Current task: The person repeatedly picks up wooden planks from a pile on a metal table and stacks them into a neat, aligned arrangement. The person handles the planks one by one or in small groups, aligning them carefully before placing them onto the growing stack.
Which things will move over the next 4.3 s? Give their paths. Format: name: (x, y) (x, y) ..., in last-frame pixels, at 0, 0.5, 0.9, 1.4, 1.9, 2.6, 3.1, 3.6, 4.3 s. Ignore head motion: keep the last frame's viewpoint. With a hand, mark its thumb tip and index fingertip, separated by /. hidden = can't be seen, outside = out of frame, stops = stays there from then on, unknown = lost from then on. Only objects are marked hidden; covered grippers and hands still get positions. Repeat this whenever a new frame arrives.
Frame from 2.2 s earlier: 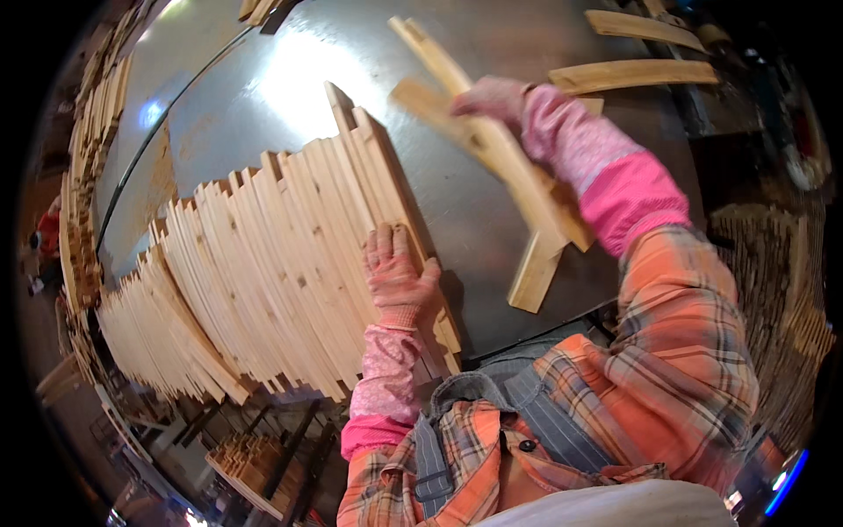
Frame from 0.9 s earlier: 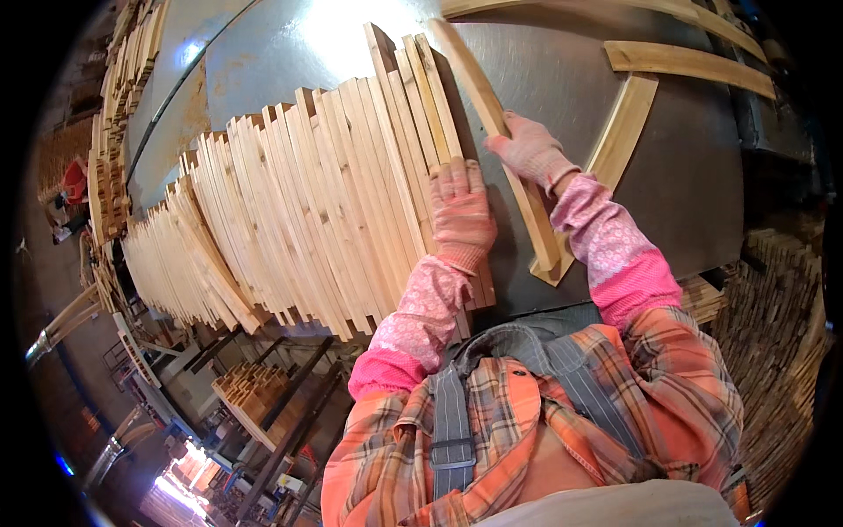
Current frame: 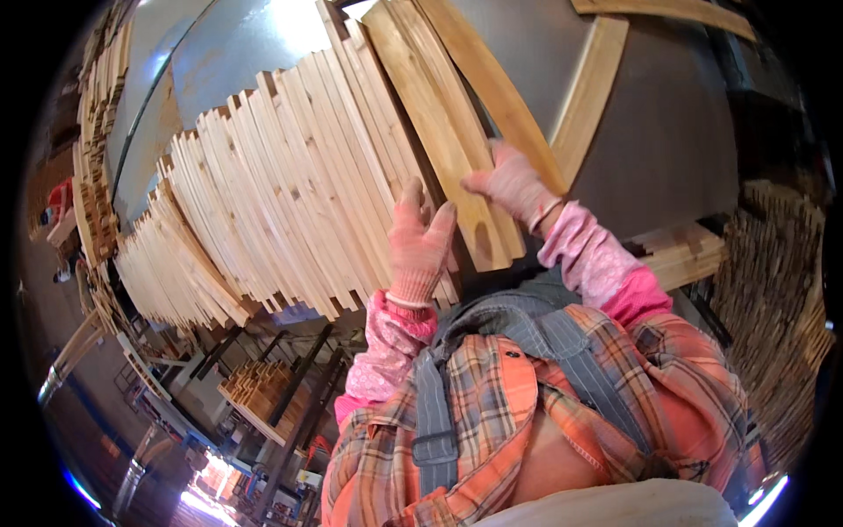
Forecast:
curved wooden plank: (470, 138) (488, 131) (685, 305) (666, 279) hidden hidden hidden hidden hidden
yellowish wooden plank: (437, 142) (471, 267) (501, 251) (511, 269) (352, 386) (202, 375) (170, 324) (166, 306) (161, 294)
small bunch of curved planks: (198, 261) (198, 261) (198, 261) (198, 261) (198, 261) (198, 261) (202, 252) (196, 250) (198, 225)
left hand: (452, 206)/(428, 179) (475, 199)/(466, 181) (450, 254)/(443, 216) (472, 281)/(461, 250) (373, 335)/(357, 300) (267, 311)/(251, 288) (225, 280)/(214, 282) (228, 281)/(210, 275) (220, 264)/(218, 255)
right hand: (463, 177)/(472, 155) (483, 193)/(477, 184) (667, 319)/(665, 312) (649, 286)/(653, 282) (530, 126)/(553, 74) (288, 318)/(277, 277) (231, 282)/(224, 256) (237, 280)/(229, 238) (236, 269)/(229, 240)

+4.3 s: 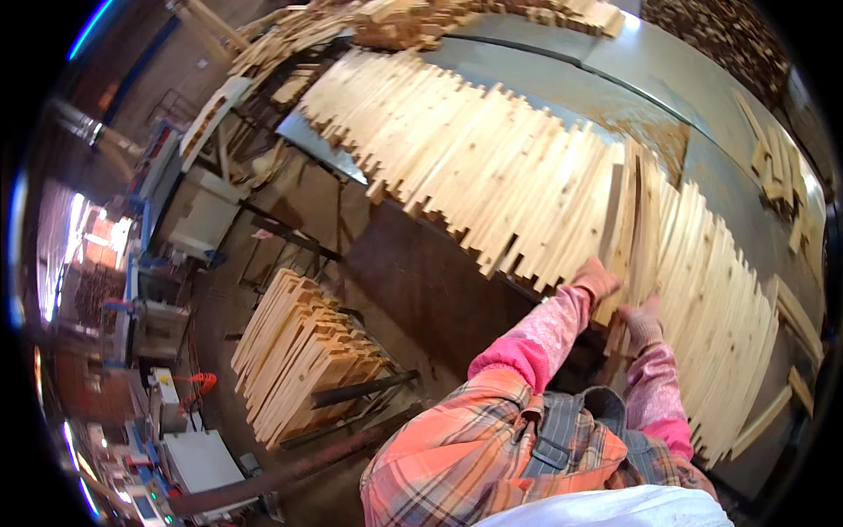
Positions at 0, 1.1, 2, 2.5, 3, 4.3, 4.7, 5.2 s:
yellowish wooden plank: (647, 231) (500, 197) (271, 357) hidden hidden hidden hidden hidden
small bunch of curved planks: (624, 231) (499, 201) (260, 333) hidden hidden hidden hidden hidden
wide batch of pale planks: (560, 204) (560, 204) (560, 204) (560, 204) (560, 204) (511, 181) (486, 188) (491, 211)
left hand: (611, 281)/(590, 262) (520, 263)/(482, 242) (248, 337)/(248, 337) (417, 293)/(416, 278) (437, 237)/(429, 233) (446, 240)/(433, 237) (431, 244)/(419, 244) (412, 276)/(403, 274)
right hand: (620, 307)/(638, 284) (507, 212)/(512, 217) (262, 346)/(263, 338) (459, 304)/(468, 293) (524, 302)/(531, 310) (544, 317)/(551, 321) (518, 313)/(517, 313) (533, 317)/(538, 336)

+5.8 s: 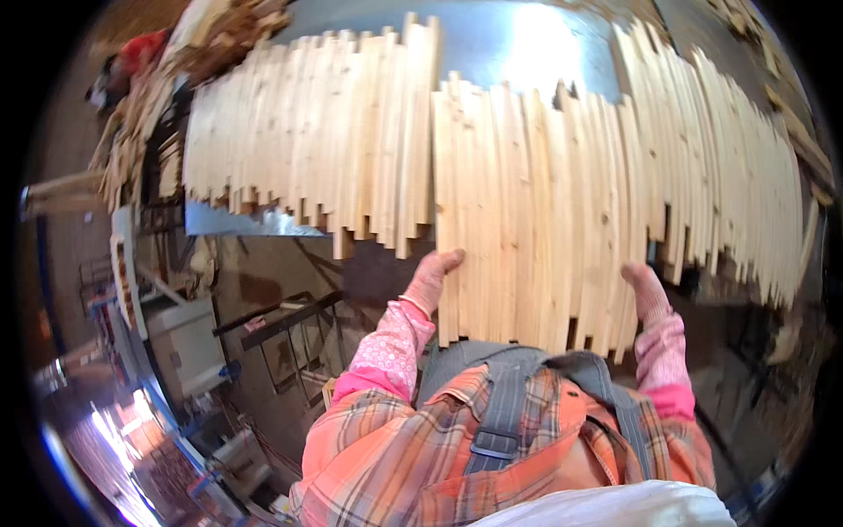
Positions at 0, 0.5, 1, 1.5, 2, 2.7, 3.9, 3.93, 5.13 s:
wide batch of pale planks: (537, 217) (510, 131) (261, 126) (216, 157) (211, 155) (230, 108) stops
wide batch of knotty planks: (685, 158) (685, 158) hidden hidden hidden (666, 139) (630, 154) (624, 155) (180, 155)
left hand: (458, 252)/(472, 254) (416, 214)/(416, 201) (239, 215)/(236, 206) (210, 191)/(219, 194) (209, 204)/(214, 202) (357, 145)/(368, 125) (572, 118)/(575, 127) (571, 115)/(575, 121) (159, 188)/(168, 182)
right hand: (633, 268)/(622, 265) (649, 212)/(653, 224) (354, 71)/(358, 66) (214, 103)/(232, 87) (206, 112)/(217, 101) (660, 177)/(672, 192) (687, 206)/(668, 194) (688, 205)/(666, 191) (209, 98)/(213, 104)

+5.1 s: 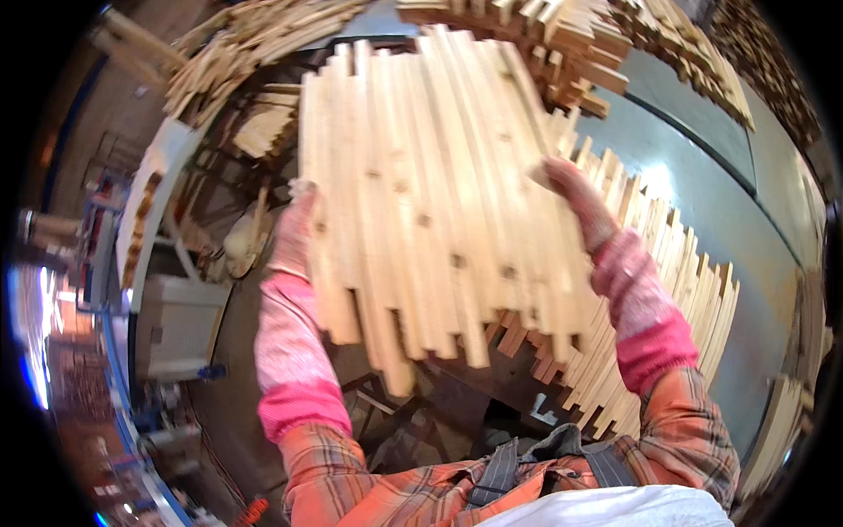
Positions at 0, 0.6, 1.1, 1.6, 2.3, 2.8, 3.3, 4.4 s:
wide batch of knotty planks: (435, 198) (397, 199) hidden hidden hidden (353, 157) stops
wide batch of curved planks: hidden hidden (763, 442) (755, 444) (759, 443) (750, 435) (746, 433) (635, 342)
left hand: (311, 191)/(323, 186) (373, 140)/(353, 119) (709, 426)/(709, 417) (720, 462)/(715, 468) (737, 447)/(731, 449) (744, 399)/(741, 395) (747, 397)/(741, 390) (519, 394)/(524, 363)
right hand: (556, 166)/(535, 170) (522, 236)/(537, 220) (735, 446)/(750, 440) (730, 471)/(738, 461) (774, 447)/(774, 450) (757, 455)/(753, 453) (759, 454)/(752, 448) (737, 315)/(736, 319)

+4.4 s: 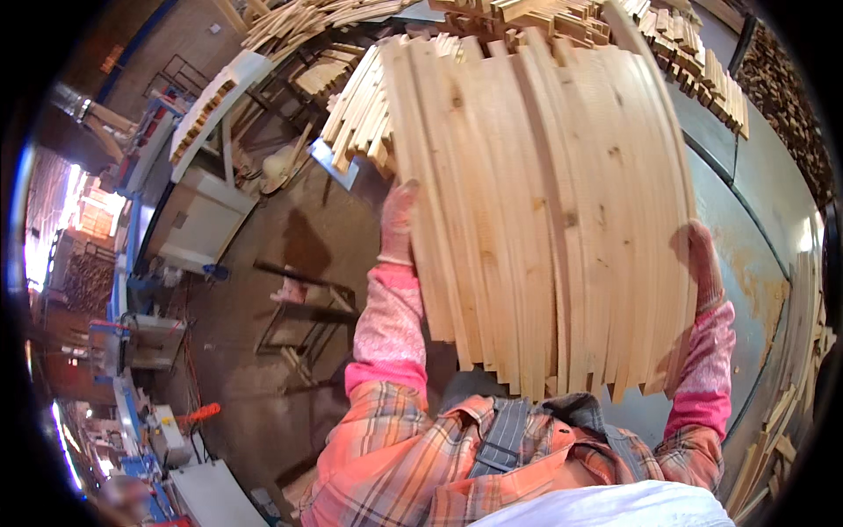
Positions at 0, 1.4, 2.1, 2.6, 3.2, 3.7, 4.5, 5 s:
wide batch of curved planks: (547, 217) (432, 83) (457, 86) stops
narrow bundle of curved planks: (800, 323) (800, 323) (800, 323) (800, 323) (793, 324) (787, 314) (702, 343) (694, 342)
long knotty wooden plank: (788, 401) (788, 401) (788, 401) (788, 401) (788, 401) (788, 401) (788, 401) (743, 370)
left hand: (414, 184)/(429, 178) (343, 86)/(339, 79) (705, 281)/(722, 267) (794, 325)/(786, 316) (809, 335)/(793, 316) (785, 320)/(782, 319) (679, 362)/(674, 354) (679, 364)/(673, 350)
right hand: (678, 236)/(676, 239) (456, 92)/(473, 88) (687, 454)/(688, 456) (789, 433)/(785, 436) (799, 356)/(792, 362) (782, 354)/(780, 356) (697, 396)/(705, 386) (738, 400)/(750, 393)

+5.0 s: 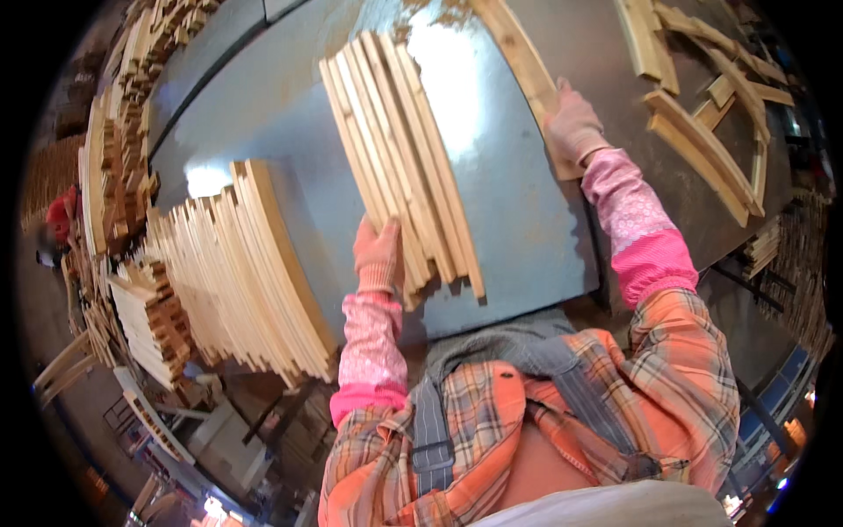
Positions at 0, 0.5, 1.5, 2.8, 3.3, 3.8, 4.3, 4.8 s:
narrow bundle of curved planks: (399, 169) (420, 193) (409, 192) (416, 176) (416, 176) (416, 176) (416, 176) (428, 159)
long knotty wooden plank: (529, 72) (467, 187) (458, 186) hidden hidden hidden hidden hidden
few pale wooden planks: hidden (393, 198) (361, 213) (308, 232) (308, 242) (309, 262) stops
curved wooden plank: hidden hidden hidden (465, 126) (454, 150) (315, 429) (383, 476) hidden
left hand: (394, 219)/(382, 212) (381, 193)/(377, 192) (362, 169)/(344, 167) (324, 253)/(274, 246) (340, 264)/(301, 251) (303, 437)/(297, 431) (386, 491)/(386, 489) (296, 441)/(280, 429)
right hand: (545, 119)/(559, 89) (469, 171)/(475, 159) (408, 216)/(431, 178) (526, 247)/(494, 208) (524, 272)/(498, 245) (428, 372)/(376, 349) (415, 314)/(393, 283) (464, 176)/(501, 150)

